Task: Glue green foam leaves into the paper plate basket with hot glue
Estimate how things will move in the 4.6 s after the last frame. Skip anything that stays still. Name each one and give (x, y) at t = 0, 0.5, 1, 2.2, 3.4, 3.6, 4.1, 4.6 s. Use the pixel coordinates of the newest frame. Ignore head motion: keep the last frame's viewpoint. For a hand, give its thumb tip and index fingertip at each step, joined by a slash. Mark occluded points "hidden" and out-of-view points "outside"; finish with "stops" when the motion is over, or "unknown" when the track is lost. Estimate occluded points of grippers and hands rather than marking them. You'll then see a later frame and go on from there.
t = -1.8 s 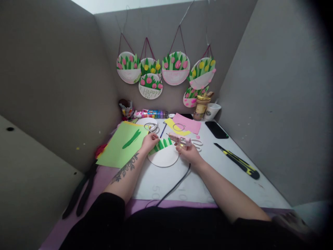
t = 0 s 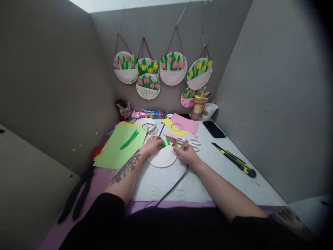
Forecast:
dark green foam leaf: (129, 138) (129, 138) (129, 138) (148, 135) (163, 146) (161, 142) (158, 139) (155, 141)
left hand: (161, 147)/(163, 146) (157, 141)/(160, 141) unknown

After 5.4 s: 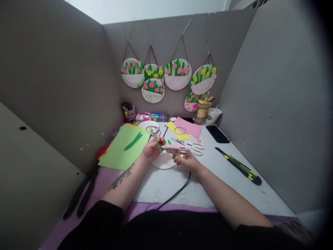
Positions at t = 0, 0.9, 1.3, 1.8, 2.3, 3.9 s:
pink hot glue gun: (176, 149) (175, 151) (175, 151) (175, 151) (175, 151) (188, 142)
left hand: (160, 139)/(158, 141) (157, 137)/(154, 138) stops
right hand: (174, 157)/(172, 157) (173, 159)/(172, 158) (173, 160)/(172, 159) (173, 160)/(170, 158) (173, 160)/(169, 157) (177, 150)/(181, 147)

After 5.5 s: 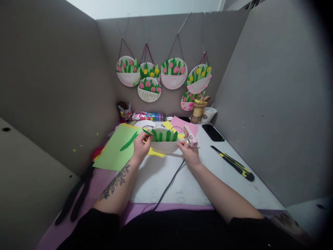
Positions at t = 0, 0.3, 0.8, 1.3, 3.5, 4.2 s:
white paper plate basket: (164, 141) (163, 141) (165, 141) (165, 141) (169, 140) (169, 136)
dark green foam leaf: (148, 133) (145, 132) (150, 134) (154, 135) (155, 132) (156, 127)
left hand: (151, 136)/(153, 138) (146, 133)/(146, 136) (153, 137)/(153, 141) (156, 139)/(154, 142) (154, 137)/(140, 128) (163, 143)/(160, 139)

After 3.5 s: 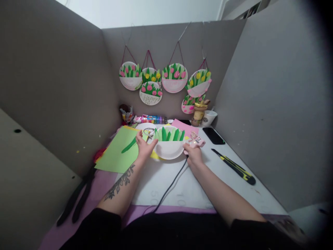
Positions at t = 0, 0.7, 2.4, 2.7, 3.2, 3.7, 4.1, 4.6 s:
pink hot glue gun: (195, 141) (196, 140) (198, 138) (191, 142) (186, 144) stops
white paper plate basket: (170, 142) (169, 138) (170, 136) (165, 147) (162, 153) stops
dark green foam leaf: hidden hidden hidden (134, 138) (133, 139) (131, 139) (126, 133) (126, 135)
left hand: (155, 140)/(141, 130) (163, 145)/(161, 142) (146, 134)/(146, 130) (132, 141)/(130, 140) (132, 143)/(130, 142) (128, 141)/(128, 141) (125, 136)/(124, 137) (127, 134)/(126, 135)
right hand: (183, 144)/(187, 143) (183, 143)/(186, 143) (184, 142)/(187, 142) (181, 147)/(184, 146) (177, 152)/(179, 150) stops

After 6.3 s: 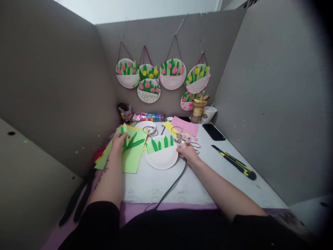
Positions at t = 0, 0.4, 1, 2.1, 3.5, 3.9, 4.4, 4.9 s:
pink hot glue gun: (184, 140) (185, 140) (183, 140) (184, 140) (169, 155) stops
light green foam leaf: (125, 129) (121, 128) (117, 122) (129, 127) (151, 146) stops
left hand: (128, 132)/(128, 133) (124, 129)/(123, 127) (120, 120)/(118, 121) (134, 129)/(129, 130) (155, 139)/(151, 139) stops
right hand: (177, 150)/(178, 148) (176, 150)/(178, 148) (176, 150)/(178, 146) (176, 150)/(178, 147) (165, 162)/(166, 160) (165, 162)/(166, 161) (165, 163)/(165, 161) (165, 165)/(167, 164)

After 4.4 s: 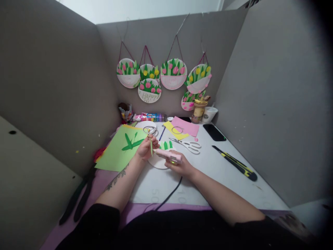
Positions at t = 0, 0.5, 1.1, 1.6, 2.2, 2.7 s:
pink hot glue gun: (169, 156) (169, 157) (169, 159) (168, 159) (167, 160) (185, 141)
right hand: (165, 163)/(165, 161) (165, 165)/(167, 164) (165, 166)/(168, 166) (165, 167)/(168, 165) (165, 169)/(165, 165) (177, 146)/(180, 144)

